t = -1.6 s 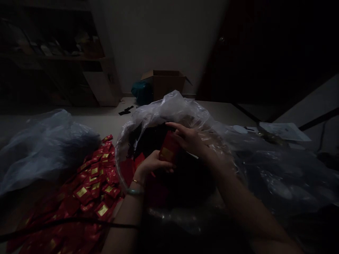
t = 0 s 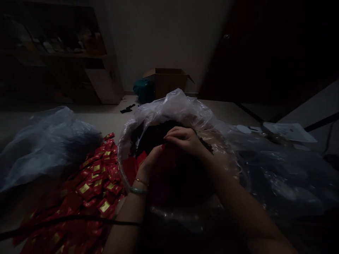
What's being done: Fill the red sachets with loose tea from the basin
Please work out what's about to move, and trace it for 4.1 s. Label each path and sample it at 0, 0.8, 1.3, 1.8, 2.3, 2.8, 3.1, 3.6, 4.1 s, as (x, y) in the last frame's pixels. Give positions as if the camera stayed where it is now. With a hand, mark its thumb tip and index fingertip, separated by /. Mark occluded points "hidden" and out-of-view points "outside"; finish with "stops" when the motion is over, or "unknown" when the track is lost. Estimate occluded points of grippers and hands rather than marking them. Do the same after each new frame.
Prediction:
red sachet with gold label: (167, 155) (171, 162) (170, 162) (173, 161) (170, 158) (164, 154) (165, 156) (172, 164) (172, 163)
black corded handheld heat sealer: hidden hidden hidden hidden hidden (201, 157) (201, 155) (183, 151) (180, 151)
left hand: (165, 145)/(174, 150) (170, 146)/(172, 153) (168, 142)/(166, 153) (173, 147)/(173, 151) (178, 154)/(176, 153) (169, 148)/(170, 143) (169, 151)/(173, 144) (179, 162)/(181, 160) (181, 164)/(183, 161)
right hand: (169, 135)/(167, 137) (170, 150)/(173, 156) (173, 147)/(173, 143) (173, 147)/(174, 147) (175, 143)/(174, 145) (199, 162)/(196, 157) (196, 156)/(194, 154) (183, 161)/(178, 147) (181, 156)/(175, 151)

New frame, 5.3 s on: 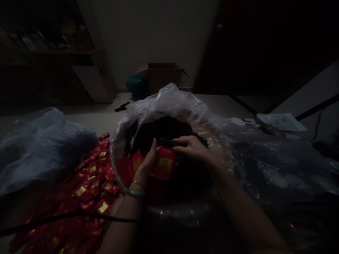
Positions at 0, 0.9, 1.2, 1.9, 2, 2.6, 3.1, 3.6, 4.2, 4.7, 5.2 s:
red sachet with gold label: (164, 163) (163, 159) (163, 158) (172, 163) (176, 160) hidden hidden hidden hidden hidden hidden
red sachet with gold label: (137, 161) (137, 161) (137, 161) (137, 161) (137, 161) hidden hidden (158, 156) (171, 155) (167, 157) (164, 154)
black corded handheld heat sealer: (173, 143) (193, 139) (198, 143) hidden hidden hidden hidden (200, 149) stops
left hand: (157, 138)/(176, 149) (168, 145)/(166, 145) (164, 142)/(164, 147) (168, 144)/(168, 148) (161, 141)/(164, 146) (135, 151)/(134, 150) (135, 148)/(133, 143) (158, 146)/(154, 145) (169, 154)/(164, 146) (167, 149)/(163, 145) (164, 143)/(170, 147)
right hand: (174, 149)/(169, 143) (187, 141)/(185, 136) (188, 143)/(186, 139) (177, 148)/(174, 148) (181, 145)/(178, 143) (173, 143)/(168, 136) (172, 149)/(166, 145) (166, 146)/(160, 133) (175, 139)/(168, 138) (167, 142)/(162, 139) (168, 149)/(168, 151)

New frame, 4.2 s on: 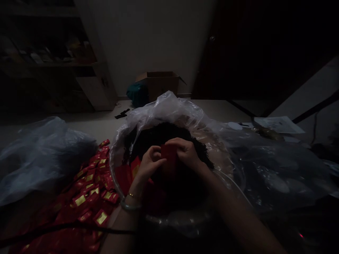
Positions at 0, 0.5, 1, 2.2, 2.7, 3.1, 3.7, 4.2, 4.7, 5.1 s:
red sachet with gold label: (168, 161) (165, 163) (162, 160) (170, 160) (167, 166) hidden hidden (165, 161) (165, 160) (158, 159)
left hand: (167, 160)/(162, 152) (165, 156)/(162, 152) (162, 149)/(168, 153) (167, 158)/(168, 165) unknown
right hand: (173, 145)/(165, 145) (165, 148)/(160, 145) (166, 155)/(166, 157) (167, 168)/(168, 168) (161, 166)/(172, 175) unknown

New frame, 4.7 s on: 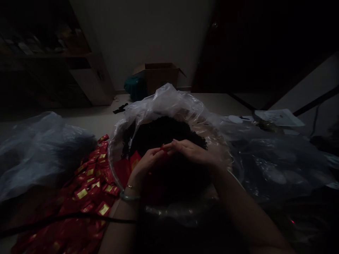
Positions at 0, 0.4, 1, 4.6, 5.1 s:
red sachet with gold label: (164, 154) (157, 153) (149, 152) (158, 154) (165, 152)
right hand: (172, 138)/(162, 150) (182, 177)/(162, 151) (170, 161)/(162, 157) (163, 151)/(162, 153) (170, 149)/(166, 151)

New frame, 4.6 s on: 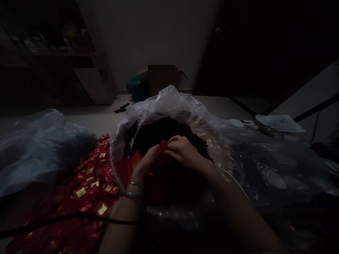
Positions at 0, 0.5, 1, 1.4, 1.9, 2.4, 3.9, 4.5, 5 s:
red sachet with gold label: (160, 155) (167, 153) (166, 150) (163, 149) (164, 156) (163, 158) (161, 156) (165, 161) (167, 162)
right hand: (165, 152)/(165, 154) (172, 150)/(168, 152) (179, 141)/(179, 143) (169, 151)/(167, 145) (170, 152)/(170, 156) (170, 145)/(170, 145) unknown

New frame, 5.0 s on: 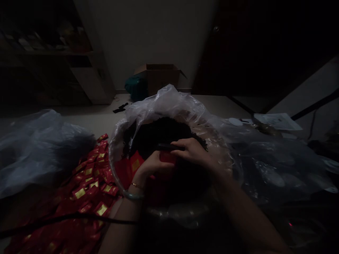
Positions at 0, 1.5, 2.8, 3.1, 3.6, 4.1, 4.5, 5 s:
red sachet with gold label: (167, 162) (167, 161) (163, 162) (165, 163) (182, 153) hidden hidden hidden
red sachet with gold label: (135, 163) (135, 163) (135, 163) (135, 163) (140, 163) (143, 162) (145, 162) (155, 157)
black corded handheld heat sealer: (173, 147) (176, 144) (201, 143) (202, 150) stops
left hand: (175, 166)/(174, 155) (176, 163)/(173, 159) (168, 148)/(168, 149) (167, 146)/(169, 151) (145, 143)/(149, 144) (141, 159)/(140, 153) (141, 158)/(140, 150) (154, 154)/(152, 145)
right hand: (172, 152)/(168, 146) (174, 150)/(170, 144) (191, 142)/(190, 138) (167, 150)/(165, 148) (181, 140)/(180, 142) (169, 150)/(163, 144) (167, 156)/(161, 151) (163, 154)/(159, 139)

